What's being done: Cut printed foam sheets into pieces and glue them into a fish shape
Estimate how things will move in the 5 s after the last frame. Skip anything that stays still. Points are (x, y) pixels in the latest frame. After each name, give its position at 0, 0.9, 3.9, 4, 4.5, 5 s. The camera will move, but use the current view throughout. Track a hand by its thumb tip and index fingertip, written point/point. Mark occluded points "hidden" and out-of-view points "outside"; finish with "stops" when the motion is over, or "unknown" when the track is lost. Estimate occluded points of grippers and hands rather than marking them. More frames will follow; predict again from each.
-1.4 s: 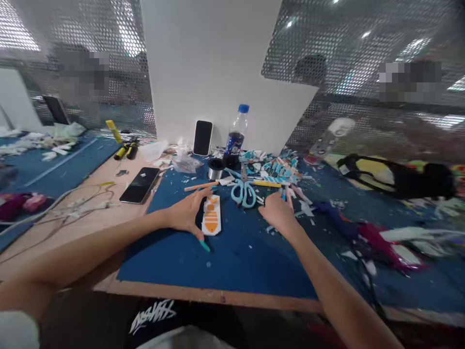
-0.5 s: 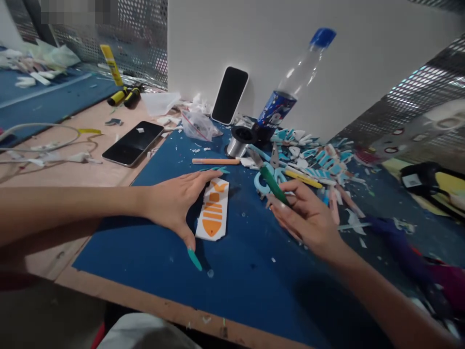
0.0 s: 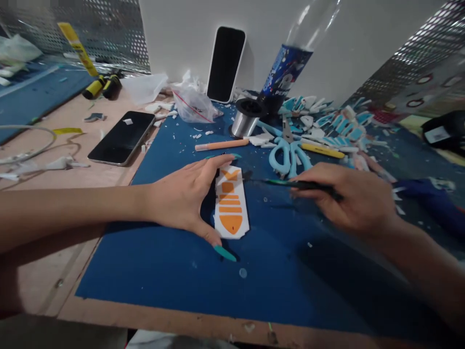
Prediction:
green utility knife: (291, 184) (261, 214) (253, 216) (253, 217) (256, 218) (258, 219)
left hand: (217, 251)/(238, 158) (219, 253)/(239, 166) (222, 249)/(245, 168) (222, 248)/(246, 170) stops
right hand: (295, 190)/(290, 186) (305, 210)/(260, 204) (301, 225)/(259, 210) (302, 225)/(258, 210) (306, 225)/(261, 211) (307, 225)/(262, 208)

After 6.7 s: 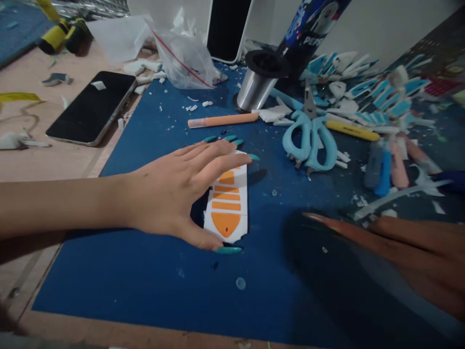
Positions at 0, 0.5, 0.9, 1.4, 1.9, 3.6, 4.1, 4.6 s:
green utility knife: hidden hidden hidden (255, 215) (253, 214) (297, 219) (388, 153) (307, 169)
white foam sheet with orange fishbone print: (228, 197) (230, 197) (230, 196) (229, 196) (230, 196) (241, 190) (249, 187) (249, 187)
foam piece with orange fish head: hidden hidden hidden hidden hidden (232, 247) (232, 250) (238, 237)
left hand: (218, 249)/(252, 159) (219, 254)/(251, 153) (219, 251)/(249, 149) (221, 251)/(251, 150) (220, 251)/(253, 152) (214, 255)/(252, 151) (216, 245)/(256, 141) (248, 275)/(235, 179)

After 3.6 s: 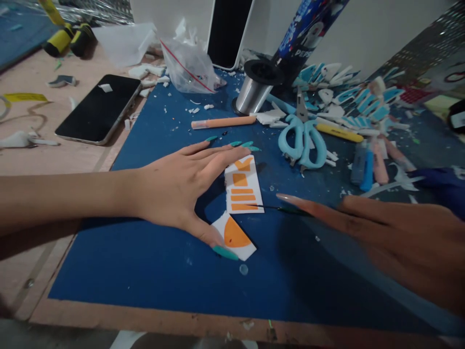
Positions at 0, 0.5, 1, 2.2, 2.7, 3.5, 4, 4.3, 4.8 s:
green utility knife: (292, 211) (365, 151) (301, 165) (312, 132) (354, 155) (345, 185) (345, 182) (336, 181) (305, 191)
white foam sheet with orange fishbone print: (243, 186) (250, 183) (250, 183) (268, 126) (262, 137) stops
foam piece with orange fish head: (235, 237) (236, 238) (241, 227) (228, 157) (232, 161) (241, 185) (247, 184) (247, 185) (246, 190)
left hand: (219, 245)/(252, 150) (221, 235)/(256, 141) (250, 262)/(238, 175) (226, 173)/(217, 121) (227, 176)/(219, 113) (237, 212)/(241, 127) (230, 206)/(245, 116) (230, 207)/(245, 114) (231, 222)/(255, 122)
right hand: (357, 221)/(302, 202) (282, 200)/(319, 186) (267, 216)/(268, 157) (269, 154)/(288, 135) (288, 182)/(295, 195) (283, 214)/(302, 222) (277, 216)/(304, 219) (277, 204)/(300, 215) (275, 208)/(267, 179)

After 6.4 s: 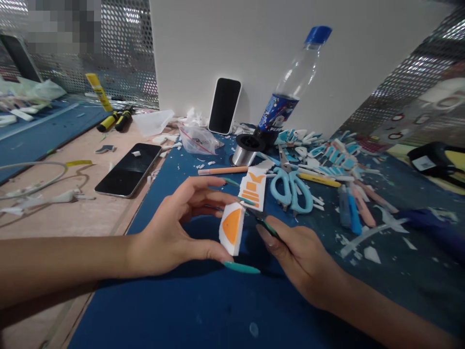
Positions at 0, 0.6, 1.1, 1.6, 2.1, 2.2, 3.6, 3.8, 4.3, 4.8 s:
green utility knife: (264, 224) (264, 224) (264, 225) (264, 229) (262, 233) (262, 233) (249, 224) (249, 224) (253, 225) (252, 229)
foam piece with orange fish head: (232, 228) (232, 228) (231, 227) (231, 234) (231, 237) (231, 237) (223, 209) (224, 210) (225, 211) (225, 215)
left hand: (234, 264)/(228, 186) (233, 264)/(229, 186) (235, 263)/(228, 187) (232, 270)/(230, 189) (233, 276)/(233, 192) (233, 276)/(232, 193) (227, 222)/(231, 193) (228, 224)/(231, 194) (227, 227)/(227, 200) (226, 229)/(232, 206)
right hand: (257, 231)/(262, 248) (256, 232)/(260, 248) (256, 231)/(258, 247) (255, 233)/(257, 246) (256, 236)/(258, 249) (256, 235)/(258, 249) (256, 227)/(247, 229) (256, 227)/(250, 234) (258, 226)/(254, 234) (258, 227)/(257, 240)

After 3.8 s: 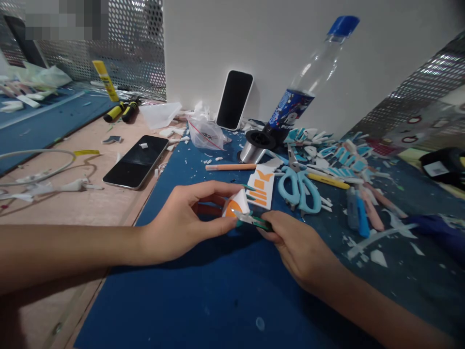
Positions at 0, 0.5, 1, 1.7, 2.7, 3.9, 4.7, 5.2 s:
green utility knife: (258, 222) (262, 223) (261, 227) (261, 231) (264, 230) (265, 235) (262, 237) (262, 239)
foam piece with orange fish head: (235, 207) (236, 208) (237, 212) (237, 217) (239, 218) (239, 228) (240, 234) (241, 238)
left hand: (240, 221)/(242, 191) (238, 225)/(239, 197) (238, 226)/(244, 204) (239, 231)/(244, 211) (237, 232)/(246, 206) (238, 235)/(248, 223) (239, 236)/(247, 232) (238, 237)/(244, 241)
right hand: (266, 226)/(258, 232) (267, 224)/(262, 232) (267, 226)/(265, 238) (268, 225)/(265, 237) (272, 226)/(267, 237) (272, 224)/(270, 239) (272, 227)/(267, 241) (269, 227)/(269, 245)

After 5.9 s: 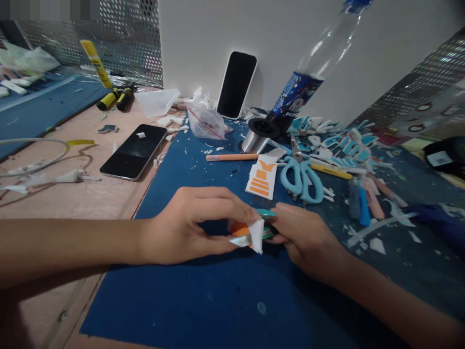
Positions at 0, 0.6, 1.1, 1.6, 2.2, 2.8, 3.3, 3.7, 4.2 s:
green utility knife: (268, 233) (269, 229) (267, 232) (266, 234) (266, 238) (262, 219) (267, 222) (275, 221) (278, 242)
foam piece with orange fish head: (249, 234) (248, 232) (248, 236) (247, 241) (248, 246) (245, 213) (247, 211) (251, 214) (253, 234)
left hand: (243, 240)/(258, 230) (245, 236)/(253, 224) (249, 239)/(253, 230) (246, 239)/(250, 235) (246, 238)/(248, 243) (243, 221)/(245, 204) (242, 216)/(255, 194) (247, 224)/(258, 195) (252, 238)/(265, 211)
right hand: (271, 222)/(278, 242) (277, 219)/(281, 236) (273, 220)/(272, 233) (271, 221)/(274, 238) (270, 224)/(273, 241) (270, 216)/(253, 213) (272, 227)/(269, 240) (275, 225)/(286, 237) (267, 242)/(273, 235)

